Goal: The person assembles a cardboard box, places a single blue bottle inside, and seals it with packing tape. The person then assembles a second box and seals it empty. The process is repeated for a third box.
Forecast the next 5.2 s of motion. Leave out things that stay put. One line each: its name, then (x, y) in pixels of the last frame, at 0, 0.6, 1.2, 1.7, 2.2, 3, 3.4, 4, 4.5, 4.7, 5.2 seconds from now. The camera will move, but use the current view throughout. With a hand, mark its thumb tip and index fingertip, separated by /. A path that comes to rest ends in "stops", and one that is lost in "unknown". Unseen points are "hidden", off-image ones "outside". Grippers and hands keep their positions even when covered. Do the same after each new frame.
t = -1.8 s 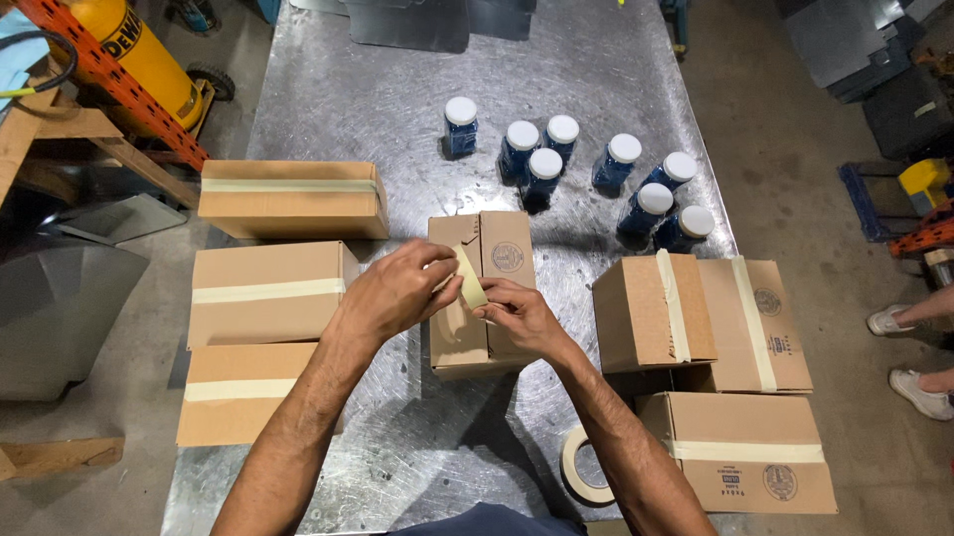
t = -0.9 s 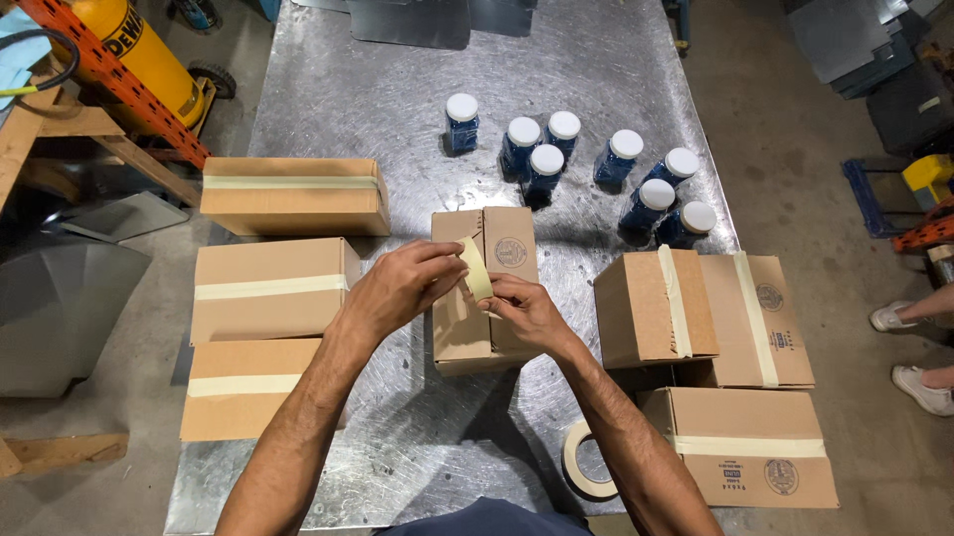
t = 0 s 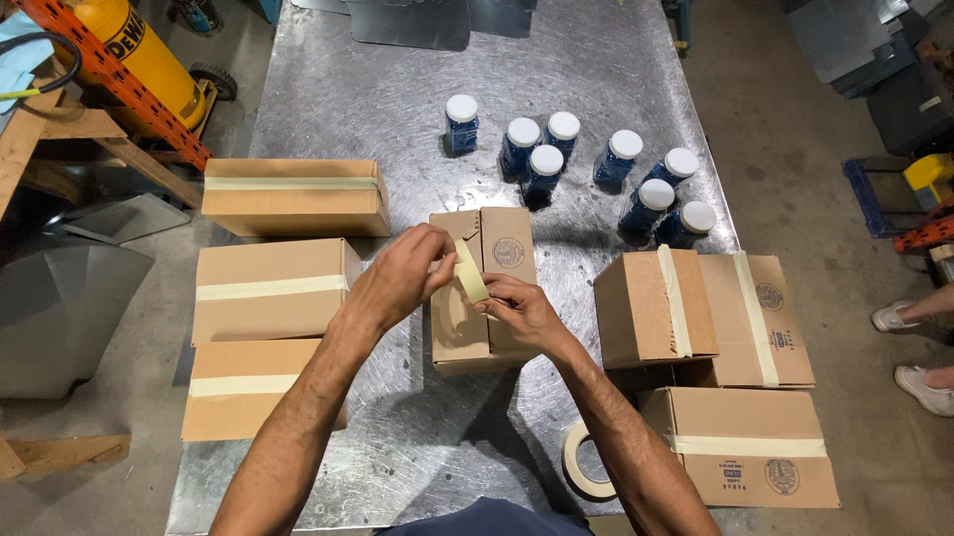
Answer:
roll of masking tape: (467, 274) (458, 279) (455, 281) (475, 269) (466, 279) (474, 271) (471, 272) (478, 262) (489, 274) (502, 271) (505, 268)
left hand: (452, 252)/(444, 255) (433, 236)/(436, 238) (415, 194)/(418, 196) (400, 208)/(406, 198) (460, 269)/(427, 265) (453, 259)/(465, 234) (466, 227)/(467, 217) (499, 209)/(497, 206) (492, 201)/(486, 198) (499, 204)/(491, 200) (500, 203)/(496, 201)
right hand: (479, 306)/(474, 302) (474, 311)/(470, 306) (470, 318)/(465, 305) (486, 285)/(475, 294) (460, 314)/(472, 304) (481, 303)/(476, 296) (479, 305)/(479, 303) (493, 296)/(489, 286) (489, 305)/(491, 302) (491, 302)/(496, 293) (495, 303)/(503, 287)

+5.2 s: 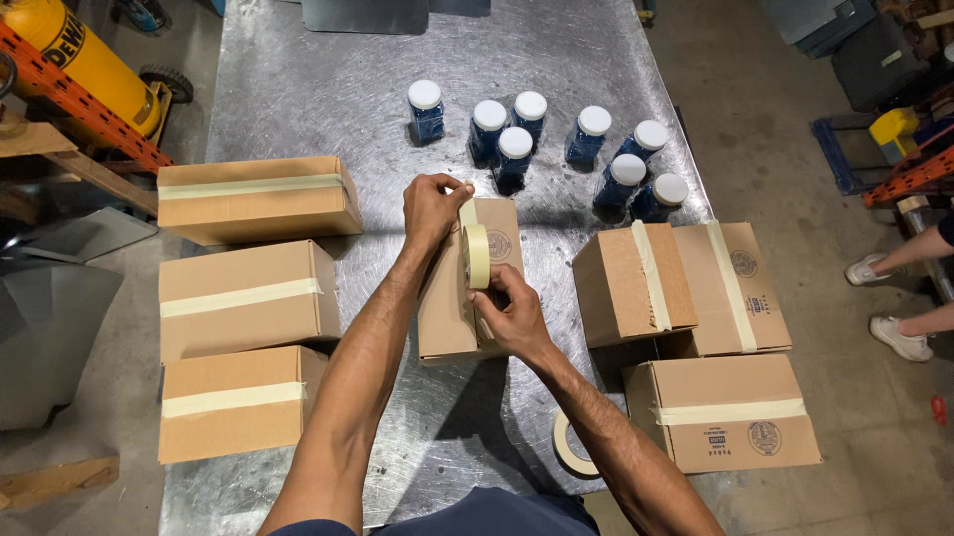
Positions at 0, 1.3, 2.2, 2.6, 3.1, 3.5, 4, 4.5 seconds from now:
roll of masking tape: (475, 258) (470, 263) (467, 262) (465, 265) (467, 265) (471, 277) (475, 323) (479, 329)
left hand: (468, 190)/(464, 188) (466, 195)/(465, 191) (464, 202)/(444, 208) (451, 209)/(458, 210) (461, 213)/(443, 236) (462, 212)/(450, 232) (461, 214)/(457, 225) (461, 214)/(458, 223)
right hand: (468, 294)/(475, 277) (473, 297)/(474, 291) (462, 295)/(470, 292) (462, 296)/(468, 293) (463, 298)/(467, 291) (470, 302)/(474, 301) (467, 325)/(465, 325) (466, 361)/(471, 336)

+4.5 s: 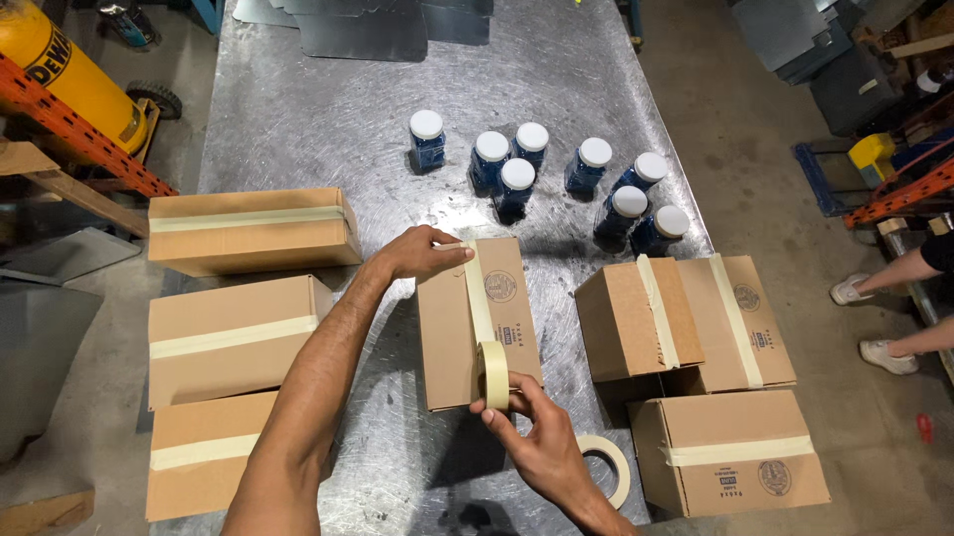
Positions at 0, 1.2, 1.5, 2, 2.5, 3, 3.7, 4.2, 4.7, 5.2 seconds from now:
roll of masking tape: (493, 377) (492, 450) (491, 448) (492, 455) (488, 450) (489, 441) (490, 437) (488, 440) (492, 456) (480, 457)
left hand: (471, 252)/(466, 259) (472, 256)/(471, 248) (471, 255)/(467, 249) (466, 253)/(469, 252) (476, 286)/(467, 263) (481, 325)/(474, 260) (484, 404)/(480, 342) (485, 408)/(482, 346) (490, 395)/(484, 346) (485, 403)/(497, 401)
right hand: (482, 412)/(485, 383) (476, 468)/(472, 462) (474, 464)/(473, 464) (474, 473)/(471, 470) (471, 471)/(472, 469) (477, 461)/(497, 419) (479, 458)/(498, 411) (476, 462)/(494, 413) (498, 426)/(486, 414) (490, 431)/(481, 417)

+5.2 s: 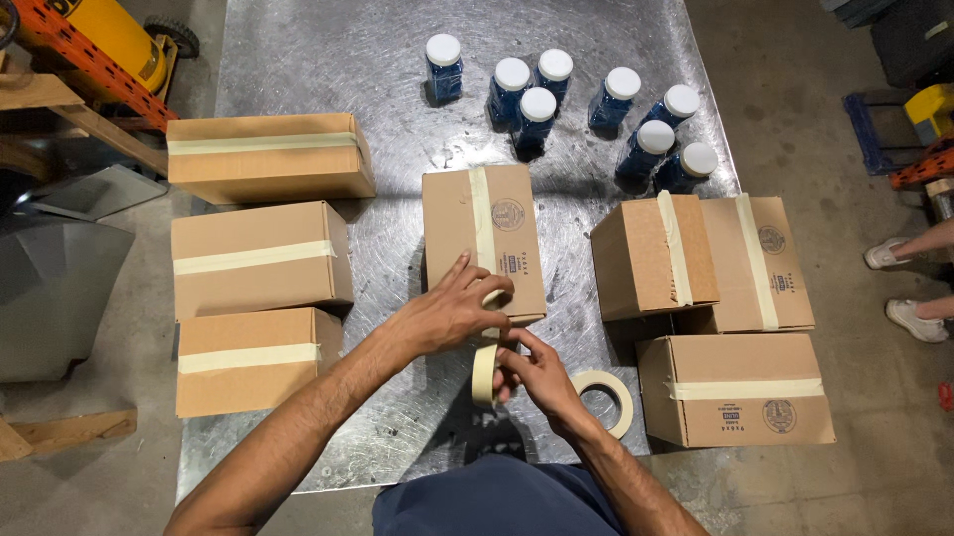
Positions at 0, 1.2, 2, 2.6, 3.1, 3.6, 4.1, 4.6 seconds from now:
roll of masking tape: (486, 377) (496, 376) (504, 379) (496, 378) (499, 392) (520, 374) (566, 337) (576, 344)
left hand: (493, 328)/(505, 327) (498, 327)/(504, 327) (482, 330)/(504, 331) (488, 330)/(502, 327) (491, 327)/(518, 316) (497, 326)/(504, 295) stops
right hand: (497, 354)/(488, 341) (500, 344)/(492, 337) (497, 347)/(494, 337) (497, 339)/(493, 337) (497, 352)/(491, 361) (522, 339)/(511, 351) (549, 344)/(563, 308) (561, 273)/(542, 250)

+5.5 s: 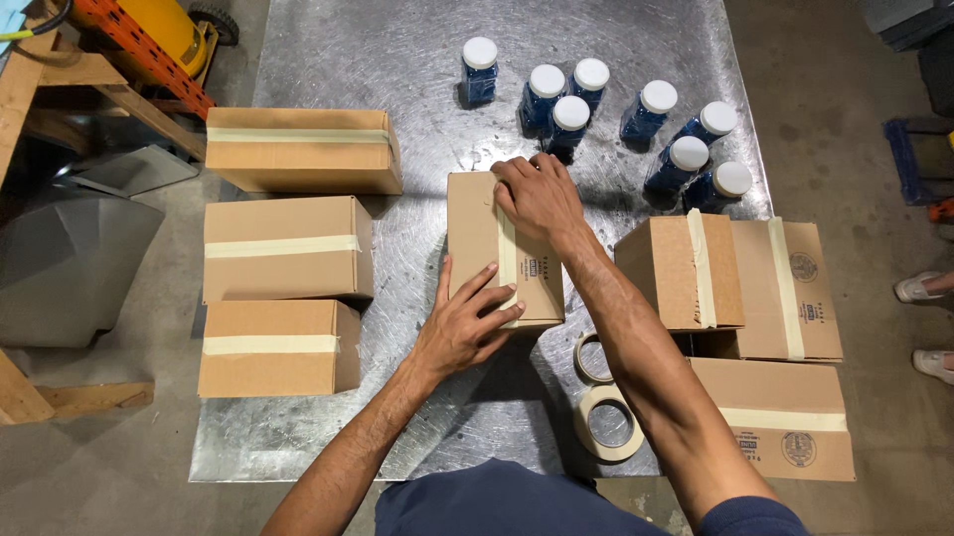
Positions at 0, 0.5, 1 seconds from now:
left hand: (511, 331)/(520, 312) (517, 335)/(520, 313) (469, 284)/(466, 247)
right hand: (497, 188)/(496, 168) (491, 215)/(493, 163) (578, 207)/(582, 216)

